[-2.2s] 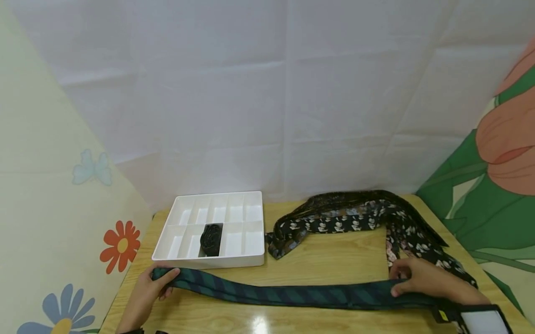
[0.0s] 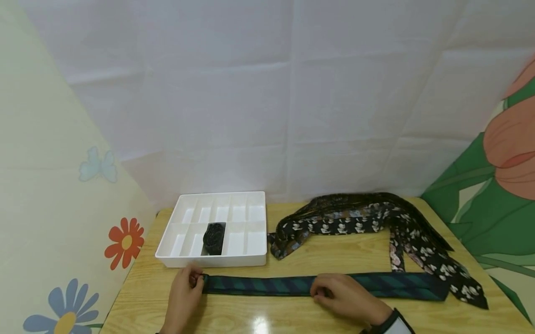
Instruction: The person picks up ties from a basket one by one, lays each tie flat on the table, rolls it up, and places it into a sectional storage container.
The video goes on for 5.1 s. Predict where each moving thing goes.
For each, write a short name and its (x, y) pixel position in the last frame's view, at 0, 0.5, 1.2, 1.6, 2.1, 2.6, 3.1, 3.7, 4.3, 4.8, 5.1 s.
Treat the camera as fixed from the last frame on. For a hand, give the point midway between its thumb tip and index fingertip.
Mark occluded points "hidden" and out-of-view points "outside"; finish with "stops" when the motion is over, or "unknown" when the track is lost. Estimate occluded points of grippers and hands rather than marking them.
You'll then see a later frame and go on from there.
green and navy striped tie: (306, 286) (288, 286) (279, 286) (328, 285) (329, 285) stops
left hand: (212, 276) (223, 277) (236, 288) (235, 287) (235, 284) (249, 287) (249, 289) (256, 291) (262, 291) (266, 294) (268, 293)
right hand: (321, 299) (305, 296) (294, 297) (253, 296) (246, 299) (247, 288) (253, 292) (257, 292) (262, 291) (265, 294) (267, 295)

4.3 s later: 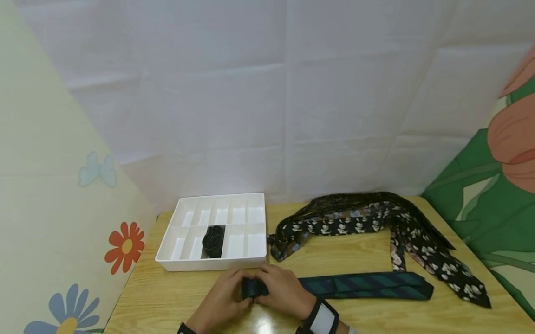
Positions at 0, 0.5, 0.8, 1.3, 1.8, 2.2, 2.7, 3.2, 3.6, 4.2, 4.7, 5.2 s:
green and navy striped tie: (333, 286) (333, 286) (334, 287) (329, 287) (328, 288) (328, 288) (326, 287) (325, 286) (325, 287) (268, 292) stops
left hand: (262, 293) (267, 296) (268, 295) (270, 295) (273, 297) (273, 295) (274, 292) (276, 294) (278, 293) (275, 294) (278, 292) (285, 295)
right hand: (262, 293) (265, 296) (267, 297) (269, 297) (273, 298) (274, 297) (276, 296) (275, 294) (277, 296) (279, 297) stops

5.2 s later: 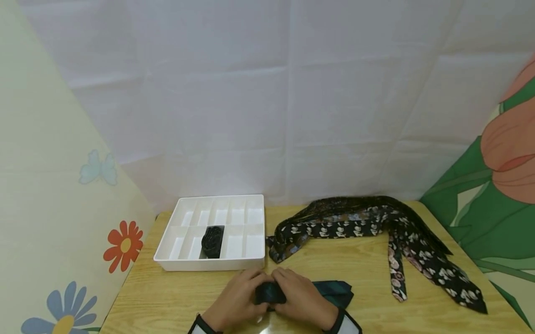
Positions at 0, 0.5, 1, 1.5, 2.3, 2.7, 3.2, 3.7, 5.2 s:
green and navy striped tie: (270, 293) (272, 294) (275, 295) (278, 297) (282, 297) (283, 297) (281, 296) (283, 296) (256, 263)
left hand: (282, 296) (282, 297) (286, 299) (291, 300) (294, 302) (295, 301) (298, 297) (291, 288) (269, 261)
right hand: (280, 298) (281, 298) (284, 298) (287, 300) (292, 299) (292, 299) (294, 297) (297, 298) (284, 255)

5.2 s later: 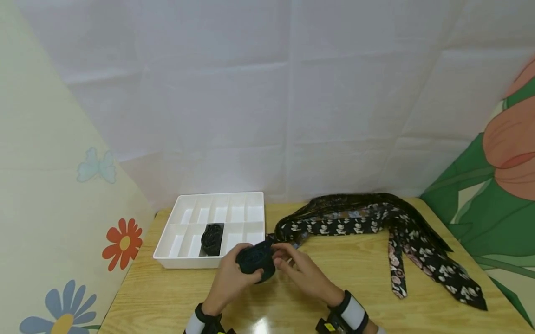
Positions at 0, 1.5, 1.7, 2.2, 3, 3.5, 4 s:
green and navy striped tie: (257, 261) (234, 229) (233, 229) (234, 234) (235, 240) stops
black tie with white flowers: (363, 225) (363, 225) (363, 225) (363, 225) (362, 226) (359, 230) (357, 247)
left hand: (270, 259) (245, 230) (244, 230) (245, 234) (242, 238) (278, 239) (266, 239)
right hand: (284, 253) (271, 239) (271, 240) (271, 239) (298, 229) (295, 231) (300, 248)

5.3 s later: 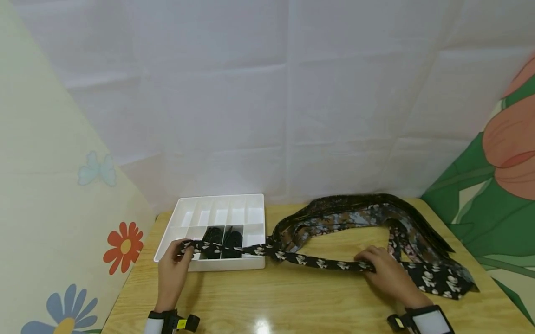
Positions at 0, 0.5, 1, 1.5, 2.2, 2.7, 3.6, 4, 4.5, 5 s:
black tie with white flowers: (322, 263) (305, 263) (303, 292) (306, 287) (306, 287) (327, 282) (325, 286) stops
left hand: (201, 244) (185, 251) (183, 269) (191, 281) (205, 280) (223, 277) (227, 289) (227, 287) (237, 291) (237, 296)
right hand: (372, 268) (393, 268) (404, 287) (377, 273) (323, 295) (298, 298) (254, 297) (238, 301) (243, 297) (243, 296)

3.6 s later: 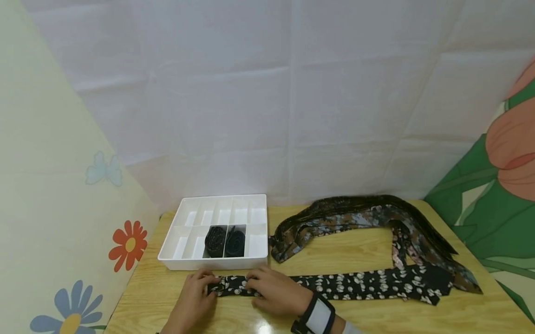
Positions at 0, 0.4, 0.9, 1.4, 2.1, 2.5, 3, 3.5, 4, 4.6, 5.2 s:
black tie with white flowers: (328, 286) (329, 286) (331, 287) (331, 287) (335, 287) (337, 286) (339, 287) (343, 286) (340, 287) stops
left hand: (229, 288) (229, 287) (239, 290) (239, 296) (258, 294) (258, 292) (265, 295) (274, 296) (276, 300) stops
right hand: (256, 297) (240, 301) (246, 296) (246, 296) (254, 293) (262, 294) (268, 296) (275, 296) (275, 299) (278, 299) (280, 300)

